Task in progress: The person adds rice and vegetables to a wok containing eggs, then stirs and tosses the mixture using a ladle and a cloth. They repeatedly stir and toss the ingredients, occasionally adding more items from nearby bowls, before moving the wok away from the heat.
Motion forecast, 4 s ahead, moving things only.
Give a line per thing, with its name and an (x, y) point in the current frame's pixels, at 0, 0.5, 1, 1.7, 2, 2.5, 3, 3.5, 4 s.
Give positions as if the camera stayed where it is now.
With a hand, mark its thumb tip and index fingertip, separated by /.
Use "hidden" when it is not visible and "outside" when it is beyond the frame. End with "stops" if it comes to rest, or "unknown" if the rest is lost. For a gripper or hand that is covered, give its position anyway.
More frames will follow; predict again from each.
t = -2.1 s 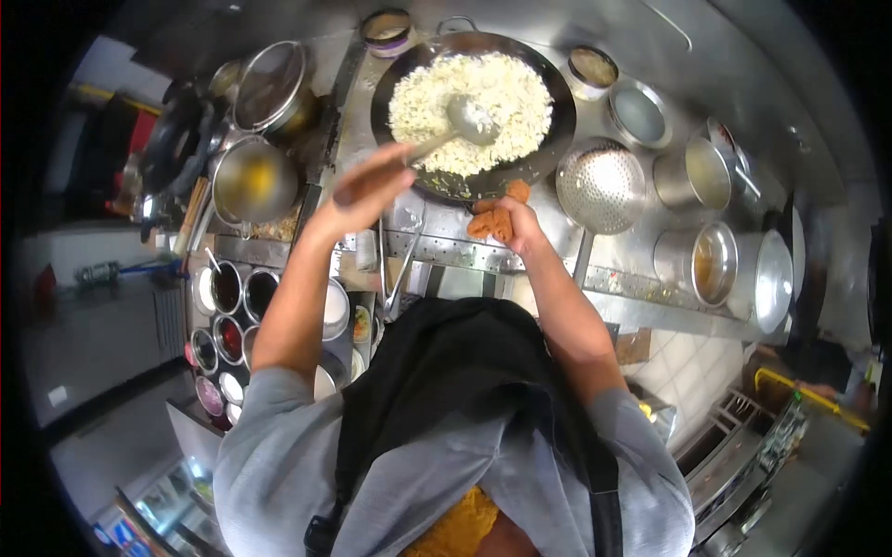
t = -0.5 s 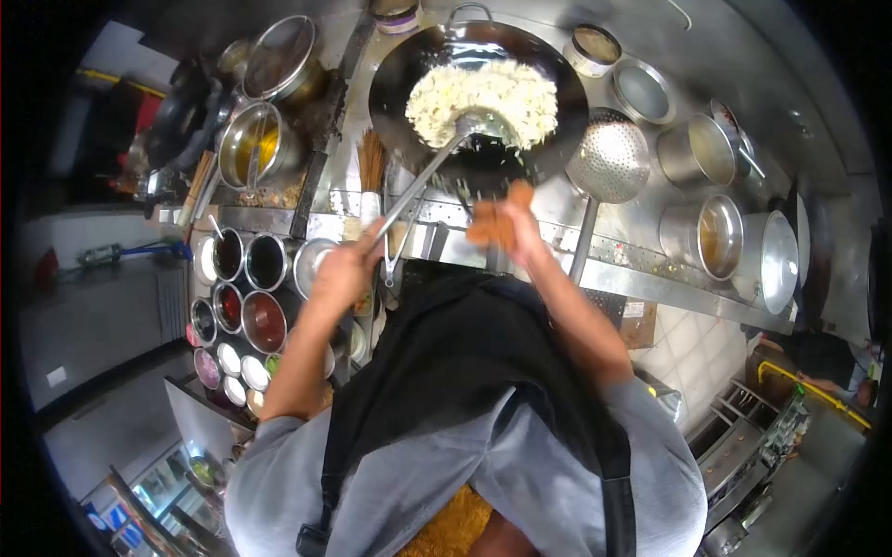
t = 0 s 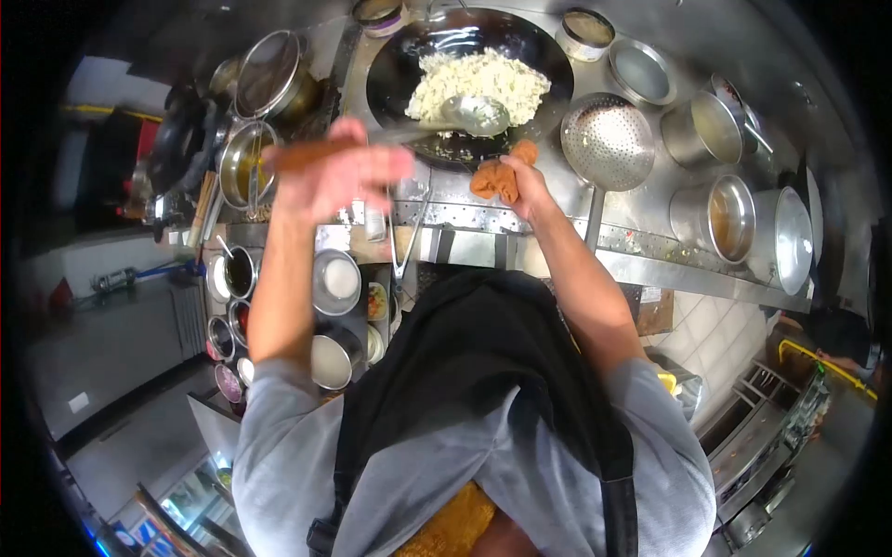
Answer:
black wok with fried rice: (470, 88) (458, 64) (458, 64) (450, 70) (452, 67) (457, 64) (464, 64) (462, 69) (454, 71)
long steel ladle with wooden handle: (401, 135) (441, 10) (444, 62) (398, 58) (377, 50) (416, 33) (448, 36) (412, 36) (432, 61)
orange cloth: (498, 175) (580, 261) (498, 181) (497, 176) stops
right hand: (502, 158)/(496, 161) (600, 241)/(572, 229) (511, 150)/(493, 162) (499, 159)/(488, 162) (500, 158)/(495, 158) (502, 153)/(497, 150) (500, 158)/(495, 154) stops

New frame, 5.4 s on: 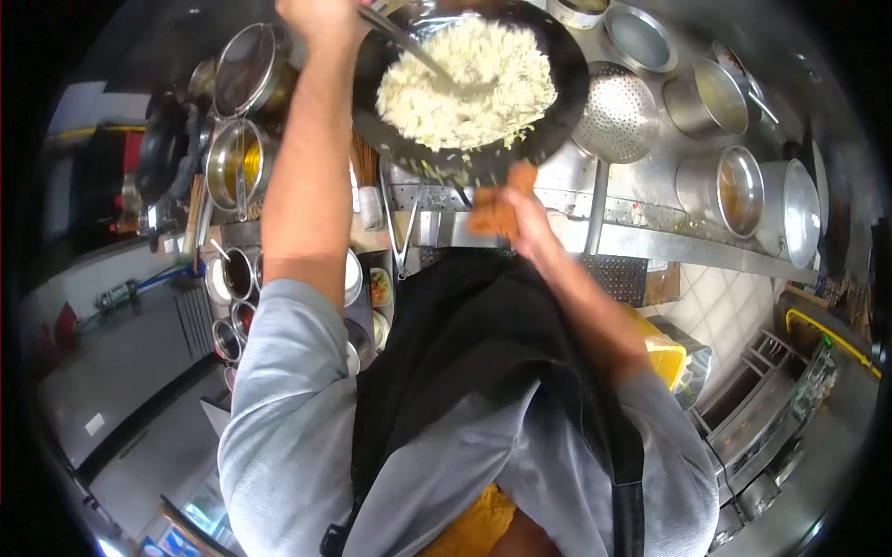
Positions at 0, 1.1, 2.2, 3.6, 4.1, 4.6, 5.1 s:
black wok with fried rice: (470, 92) (475, 90) (464, 57) stops
long steel ladle with wooden handle: (408, 45) (392, 119) (424, 13) (403, 5) outside (390, 10) (408, 32)
orange cloth: (496, 207) (501, 193) (490, 151) (489, 153) (490, 152) (495, 162) (489, 155)
left hand: outside (304, 4)/(322, 55) outside outside outside outside outside
right hand: (498, 193)/(478, 196) (505, 167)/(484, 174) (495, 127)/(487, 128) (497, 132)/(495, 129) (494, 134)/(492, 132) (498, 137)/(495, 138) (492, 133)/(480, 136)

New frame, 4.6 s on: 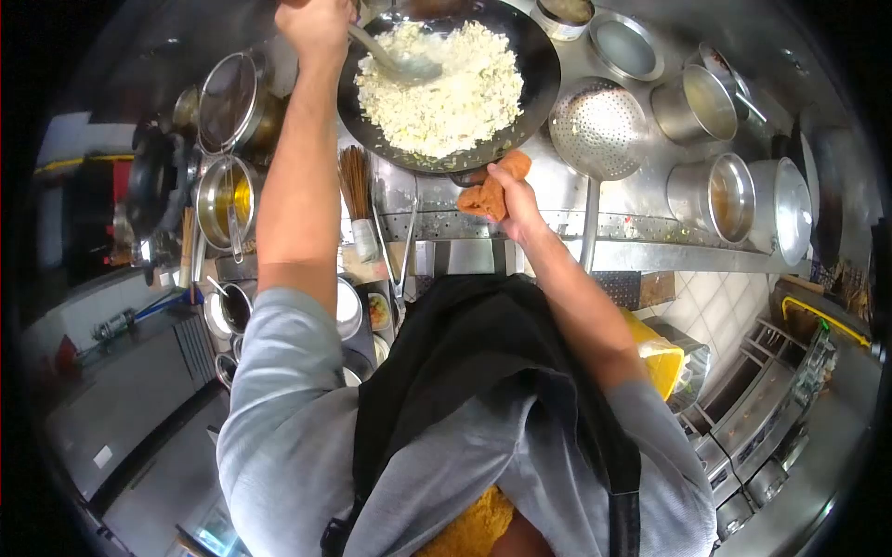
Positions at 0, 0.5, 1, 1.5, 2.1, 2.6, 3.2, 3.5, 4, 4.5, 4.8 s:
black wok with fried rice: (449, 85) (446, 86) (445, 82) (446, 79) (445, 82) (461, 132) (455, 109) (459, 117) (455, 109) (454, 92) (448, 87)
long steel ladle with wooden handle: (374, 46) (397, 83) (405, 91) (383, 33) (405, 40) (374, 83) (406, 135) (359, 169) (378, 119) (423, 63) (389, 77)
orange cloth: (488, 194) (481, 184) (481, 185) (481, 186) (476, 185) (499, 258) (486, 208) (496, 219) (488, 207) (486, 187) (486, 183)
left hand: outside (335, 9)/(333, 38) (375, 7)/(372, 39) outside outside outside (313, 11)/(314, 43) (245, 56)/(267, 102) (282, 12)/(281, 38) outside outside
right hand: (490, 169)/(487, 168) (483, 162)/(471, 164) (483, 163)/(471, 166) (483, 165)/(472, 165) (481, 164)/(472, 161) (501, 209)/(479, 218) (492, 194)/(472, 199) (498, 203)/(478, 207) (494, 192)/(474, 198) (490, 162)/(479, 164) (488, 162)/(478, 161)

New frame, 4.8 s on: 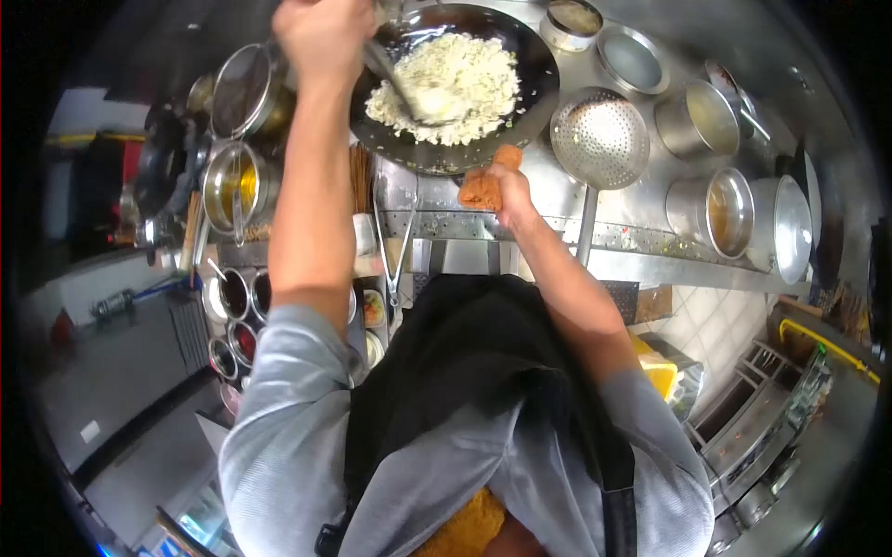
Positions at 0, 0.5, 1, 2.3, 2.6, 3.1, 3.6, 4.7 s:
black wok with fried rice: (453, 89) (458, 86) (453, 92) (446, 89) (438, 88) (442, 125) (453, 105) (443, 91)
long steel ladle with wooden handle: (390, 72) (425, 56) (410, 45) (412, 80) (407, 150) (375, 220) (384, 202) (402, 69)
orange cloth: (484, 184) (483, 182) (483, 183) (486, 181) (489, 182) (488, 205) (487, 185) (478, 183)
left hand: outside outside outside (400, 19)/(391, 37) (376, 173)/(394, 155) (327, 298)/(334, 247) (334, 248)/(361, 239) outside/(372, 4)
right hand: (487, 164)/(478, 162) (490, 167)/(484, 165) (489, 164)/(484, 161) (491, 163)/(484, 161) (486, 161)/(475, 164) (495, 189)/(480, 191) (491, 165)/(486, 164) (481, 160)/(469, 166)

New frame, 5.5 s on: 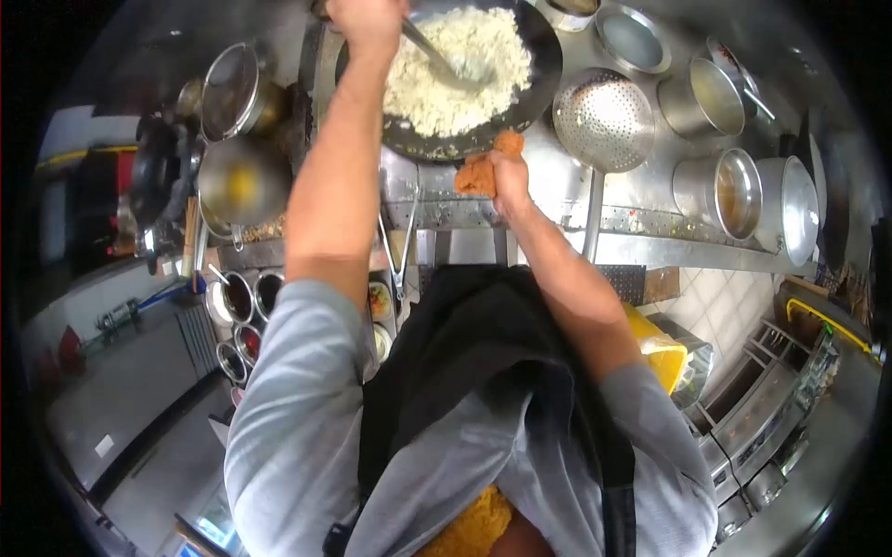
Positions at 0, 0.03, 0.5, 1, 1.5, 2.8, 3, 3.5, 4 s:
black wok with fried rice: (449, 75) (450, 76) (449, 74) (445, 76) (437, 78) (437, 72) (437, 69) (450, 118) (469, 123)
long steel ladle with wooden handle: (425, 46) (425, 45) (427, 29) (411, 23) (381, 49) (346, 55) (335, 31) (379, 86) (410, 88)
orange cloth: (481, 170) (480, 169) (480, 171) (480, 172) (586, 282) (479, 175) (484, 175) (496, 209) (497, 229)
left hand: outside outside outside outside outside (270, 4)/(272, 21) outside outside outside/(339, 23)
right hand: (487, 149)/(482, 143) (487, 150)/(482, 144) (487, 151)/(484, 145) (486, 152)/(484, 146) (602, 258)/(589, 254) (478, 156)/(469, 159) (484, 151)/(475, 152) (500, 184)/(489, 184) (499, 209)/(489, 204)

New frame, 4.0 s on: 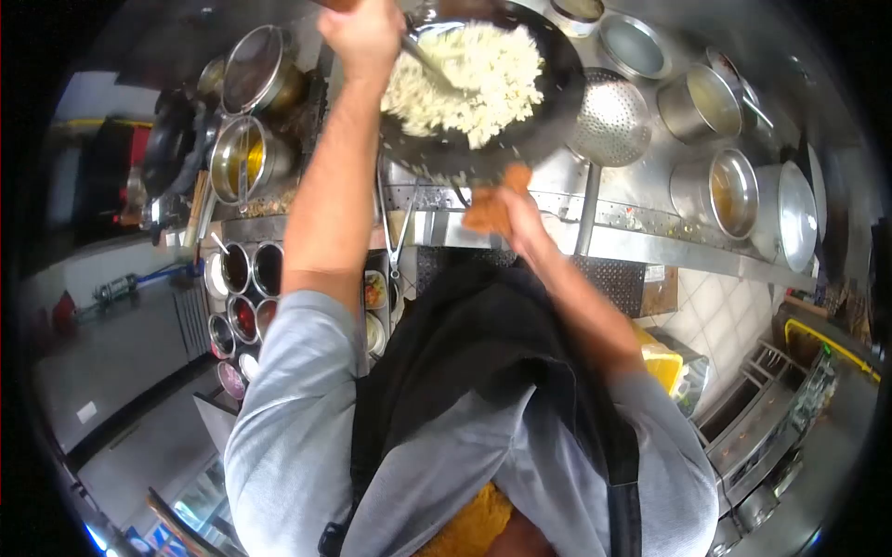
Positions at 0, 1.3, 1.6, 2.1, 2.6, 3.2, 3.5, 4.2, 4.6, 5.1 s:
black wok with fried rice: (467, 88) (457, 65) (455, 71) (444, 106) (438, 55) (438, 55) (438, 55) (443, 85) (454, 79) (452, 61)
long steel ladle with wooden handle: (417, 54) (403, 150) (367, 150) (392, 176) (352, 118) (364, 111) (391, 103) (390, 176) (379, 169) (420, 117)
orange cloth: (492, 206) (481, 156) (488, 168) (502, 228) (504, 179) (531, 208) (484, 153) (485, 187) (484, 159) (484, 152)
left hand: outside (386, 211)/(387, 184) (343, 235)/(333, 199) (359, 259)/(354, 220) (322, 202)/(328, 176) (333, 179)/(335, 155) (385, 141)/(381, 121) (354, 251)/(358, 213) (337, 263)/(334, 217) (410, 149)/(406, 134)
right hand: (494, 186)/(487, 183) (486, 136)/(481, 135) (492, 146)/(486, 143) (502, 216)/(485, 219) (512, 149)/(501, 158) (553, 179)/(527, 189) (493, 119)/(481, 137) (489, 166)/(477, 167) (488, 136)/(481, 136) (485, 130)/(480, 130)

